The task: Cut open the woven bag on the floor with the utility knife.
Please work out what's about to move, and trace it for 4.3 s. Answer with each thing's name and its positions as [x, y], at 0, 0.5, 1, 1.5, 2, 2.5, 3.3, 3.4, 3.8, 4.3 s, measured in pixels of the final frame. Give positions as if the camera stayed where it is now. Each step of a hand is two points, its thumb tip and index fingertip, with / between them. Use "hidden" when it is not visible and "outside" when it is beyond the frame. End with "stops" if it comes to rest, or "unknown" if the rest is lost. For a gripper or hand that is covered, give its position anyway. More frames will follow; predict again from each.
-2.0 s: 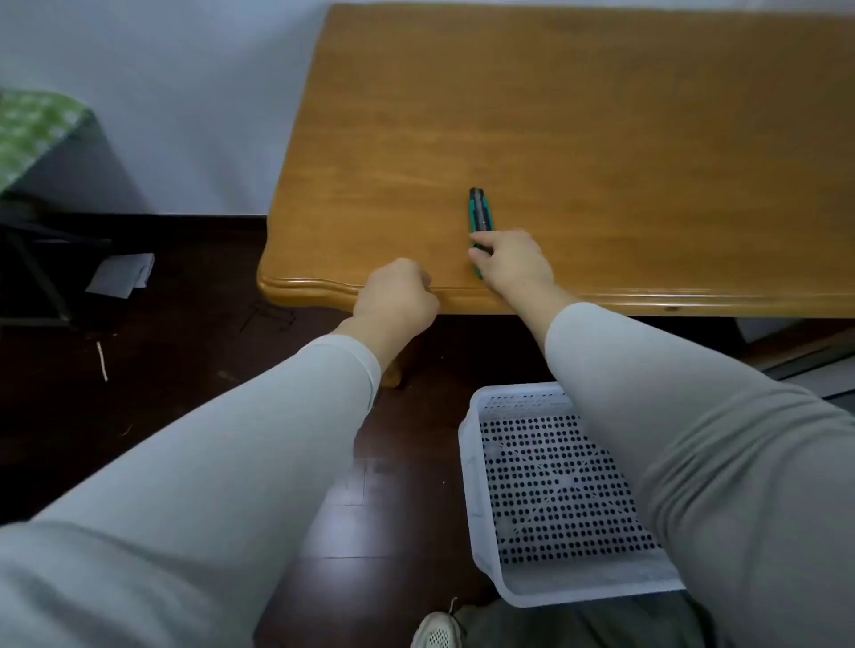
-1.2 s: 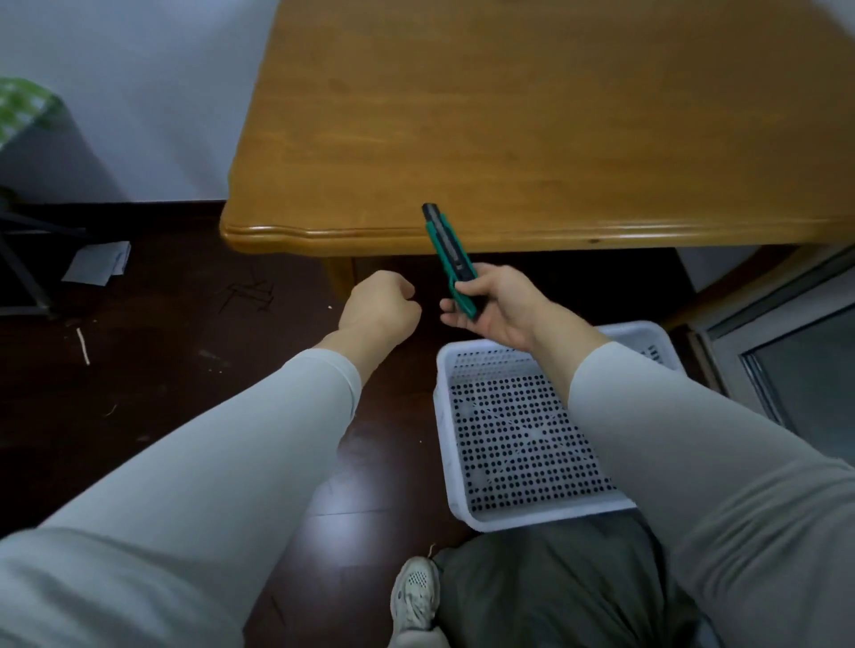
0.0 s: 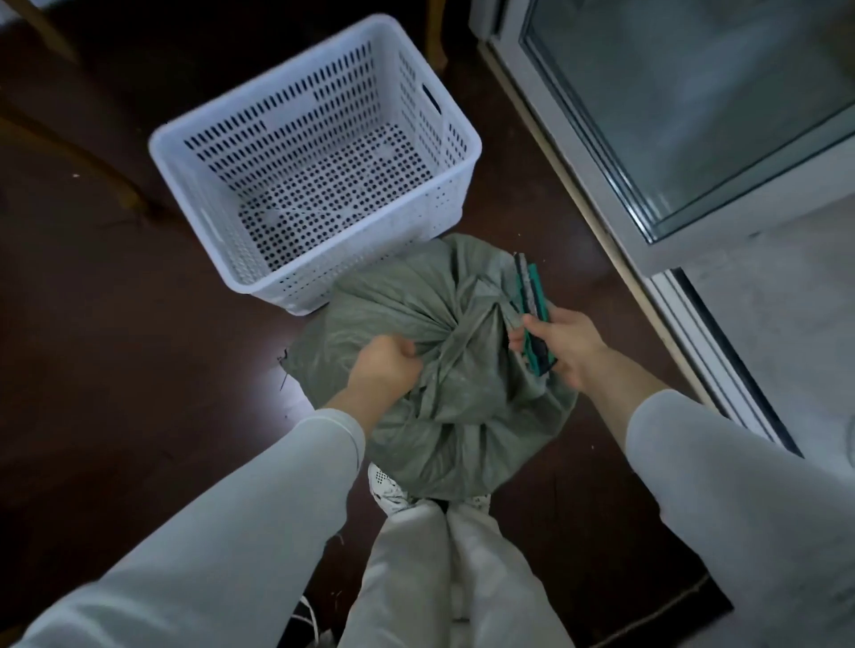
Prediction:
green and black utility knife: [533, 314] [556, 308] [535, 311] [534, 369] [569, 349] [512, 410] [475, 410] [474, 413] [494, 421] [510, 377]
left hand: [407, 364]/[416, 378] [462, 368]/[446, 349] [500, 390]/[503, 351] [489, 359]/[460, 350] [472, 419]/[487, 404] [516, 344]/[472, 298] [420, 418]/[406, 396] [430, 392]/[424, 363] [455, 395]/[438, 393] [441, 395]/[460, 352]
right hand: [523, 319]/[517, 319] [539, 335]/[547, 327] [519, 318]/[519, 309] [517, 398]/[523, 387] [551, 354]/[551, 347] [484, 420]/[489, 407] [452, 411]/[451, 403] [451, 412]/[449, 406] [480, 413]/[481, 420] [508, 376]/[508, 367]

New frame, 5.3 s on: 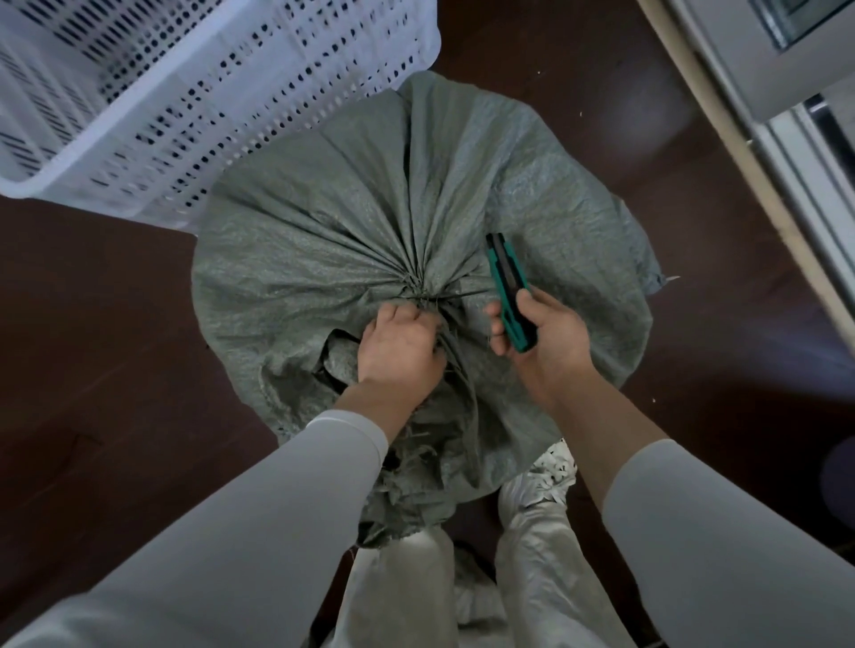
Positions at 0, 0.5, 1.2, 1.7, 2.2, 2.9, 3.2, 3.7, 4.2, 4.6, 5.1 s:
green and black utility knife: [510, 291] [530, 296] [511, 281] [523, 202] [478, 208] [453, 277] [468, 263] [470, 278] [471, 254] [466, 257] [463, 263]
gray-green woven bag: [422, 291] [426, 291] [413, 300] [417, 281] [409, 300] [397, 289] [406, 287] [408, 280] stops
thin black zip tie: [433, 298] [433, 298] [433, 298] [433, 298] [433, 298] [365, 273] [380, 273] [385, 267] stops
left hand: [444, 341]/[436, 312] [467, 344]/[451, 322] [401, 330]/[333, 311] [418, 329]/[368, 248] [379, 359]/[382, 308] [402, 284]/[370, 315] [400, 289]/[390, 287] [397, 278]/[391, 284] stops
right hand: [514, 294]/[499, 283] [514, 296]/[511, 298] [473, 314]/[487, 307] [480, 209]/[499, 218] [451, 265]/[495, 237] [452, 301]/[440, 279] [469, 281]/[453, 274] [469, 267]/[460, 296] [476, 257]/[462, 256] [473, 276]/[450, 265] [468, 275]/[449, 272]

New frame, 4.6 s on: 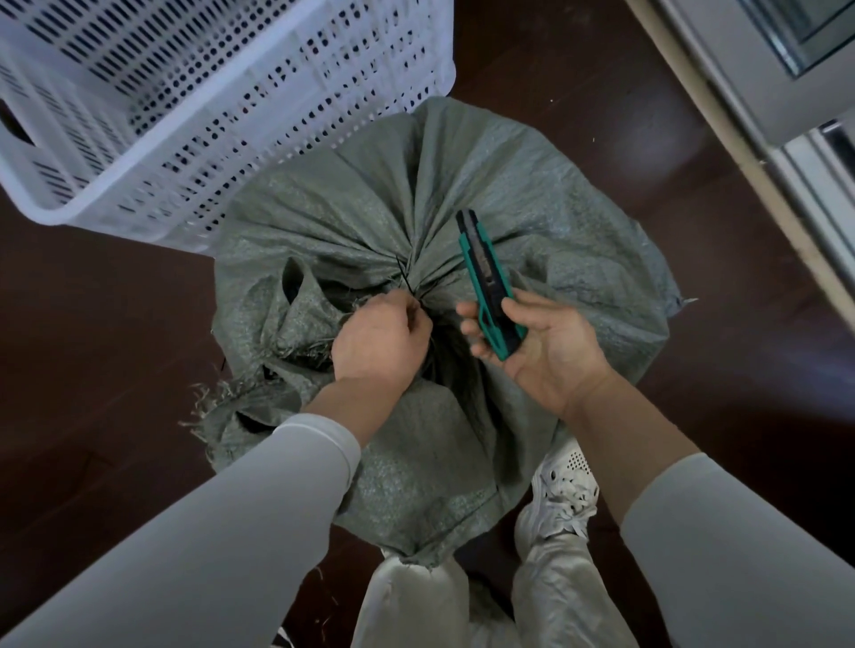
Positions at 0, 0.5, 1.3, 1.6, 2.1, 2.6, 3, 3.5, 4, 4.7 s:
green and black utility knife: [489, 283] [486, 289] [488, 289] [465, 269] [464, 267] [475, 266] [498, 274] [497, 397] [487, 378] [472, 375]
gray-green woven bag: [430, 305] [430, 305] [427, 307] [417, 307] [410, 312] [410, 326] [408, 336] [416, 328] [427, 317] [425, 314]
thin black zip tie: [412, 291] [411, 291] [402, 295] [389, 306] [398, 308] [411, 313] stops
left hand: [420, 305]/[412, 305] [420, 303]/[413, 303] [393, 267]/[389, 279] [379, 280]/[373, 302] [442, 337]/[416, 238] [434, 356]/[393, 340] [430, 342]/[425, 356] [445, 366]/[449, 344] [442, 351]/[454, 328] [437, 335]/[427, 334]
right hand: [496, 302]/[473, 291] [491, 301]/[472, 299] [456, 325]/[467, 308] [409, 286]/[442, 299] [426, 296]/[439, 295] [413, 298]/[452, 285] [438, 270]/[461, 283] [499, 360]/[487, 412] [493, 378]/[480, 404] [470, 384]/[477, 394]

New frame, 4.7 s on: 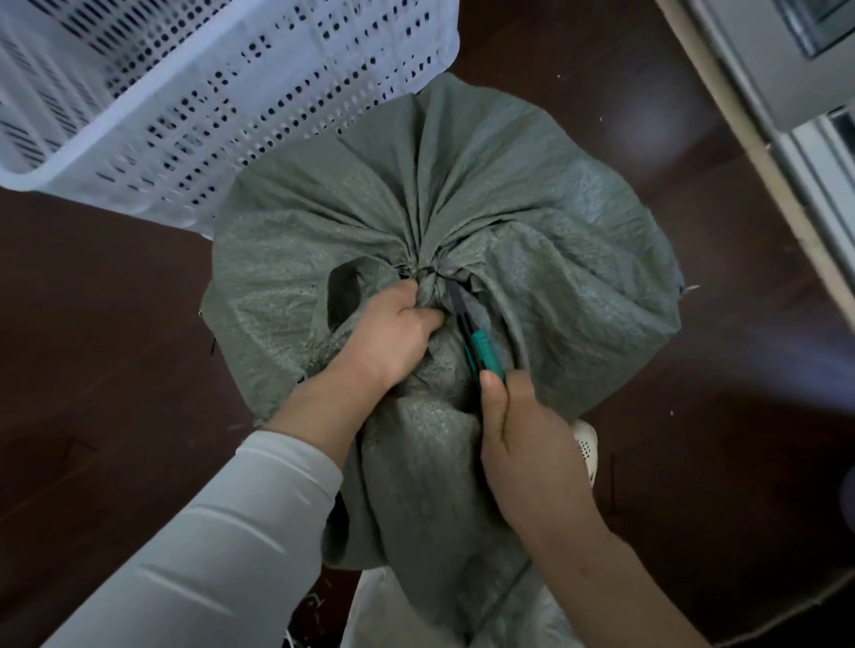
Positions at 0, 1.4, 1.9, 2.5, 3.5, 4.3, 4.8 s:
green and black utility knife: [485, 358] [488, 343] [494, 346] [536, 312] [545, 275] outside outside
gray-green woven bag: [434, 294] [435, 294] [435, 296] [436, 299] [441, 257] stops
thin black zip tie: [432, 273] [432, 273] [432, 273] [432, 273] outside hidden hidden
left hand: [445, 316]/[433, 316] [448, 318]/[445, 323] [455, 319]/[447, 322] [454, 329]/[459, 314] outside/[216, 97] [742, 260]/[664, 252] outside
right hand: [484, 368]/[488, 378] [485, 348]/[495, 348] [491, 346]/[507, 342] [508, 319]/[515, 341] [490, 319]/[533, 289] outside outside

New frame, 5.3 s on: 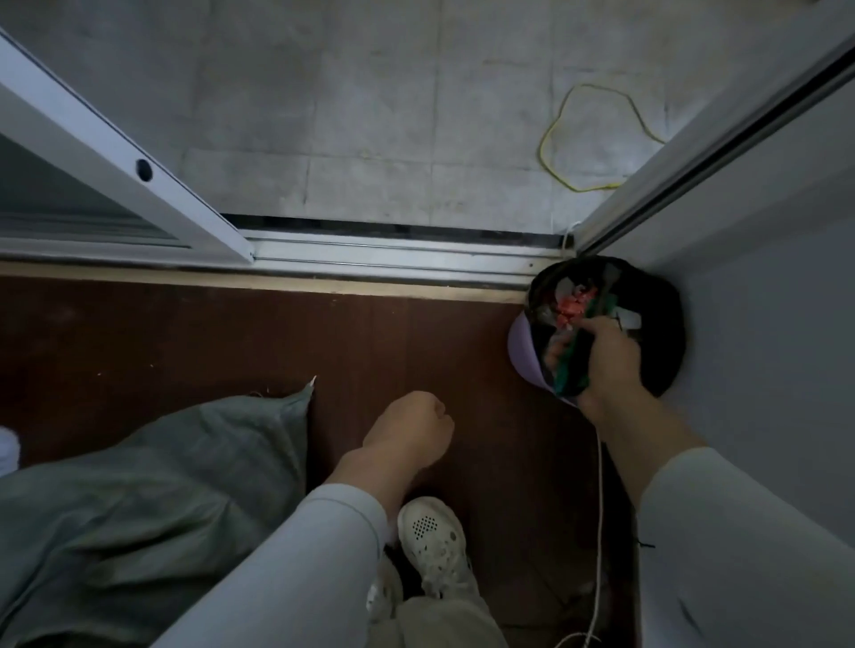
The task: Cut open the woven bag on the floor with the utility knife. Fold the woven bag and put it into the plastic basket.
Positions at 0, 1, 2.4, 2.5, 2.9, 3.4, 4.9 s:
green and black utility knife: [583, 341] [429, 382] hidden hidden [434, 391] stops
gray-green woven bag: [140, 521] [140, 521] [140, 521] [140, 521] [184, 564] [182, 573] [242, 563]
left hand: [449, 410]/[444, 408] [369, 415]/[371, 425] outside outside outside outside outside
right hand: [579, 319]/[565, 324] [415, 387]/[428, 379] outside outside outside outside [63, 548]/[58, 513]

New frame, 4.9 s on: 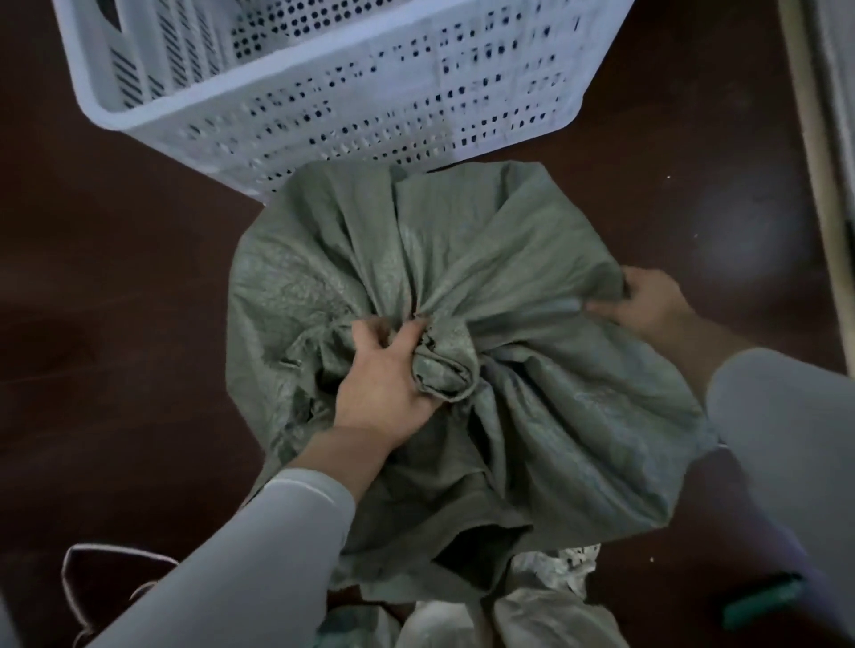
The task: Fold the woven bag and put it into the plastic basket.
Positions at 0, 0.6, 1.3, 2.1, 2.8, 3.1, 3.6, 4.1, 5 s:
gray-green woven bag: [448, 367] [447, 377] [666, 206] outside outside outside [492, 83] [496, 103] [540, 53]
left hand: [450, 386]/[425, 309] [359, 399]/[342, 366] unknown
right hand: [581, 309]/[597, 269] [555, 336]/[568, 300] unknown

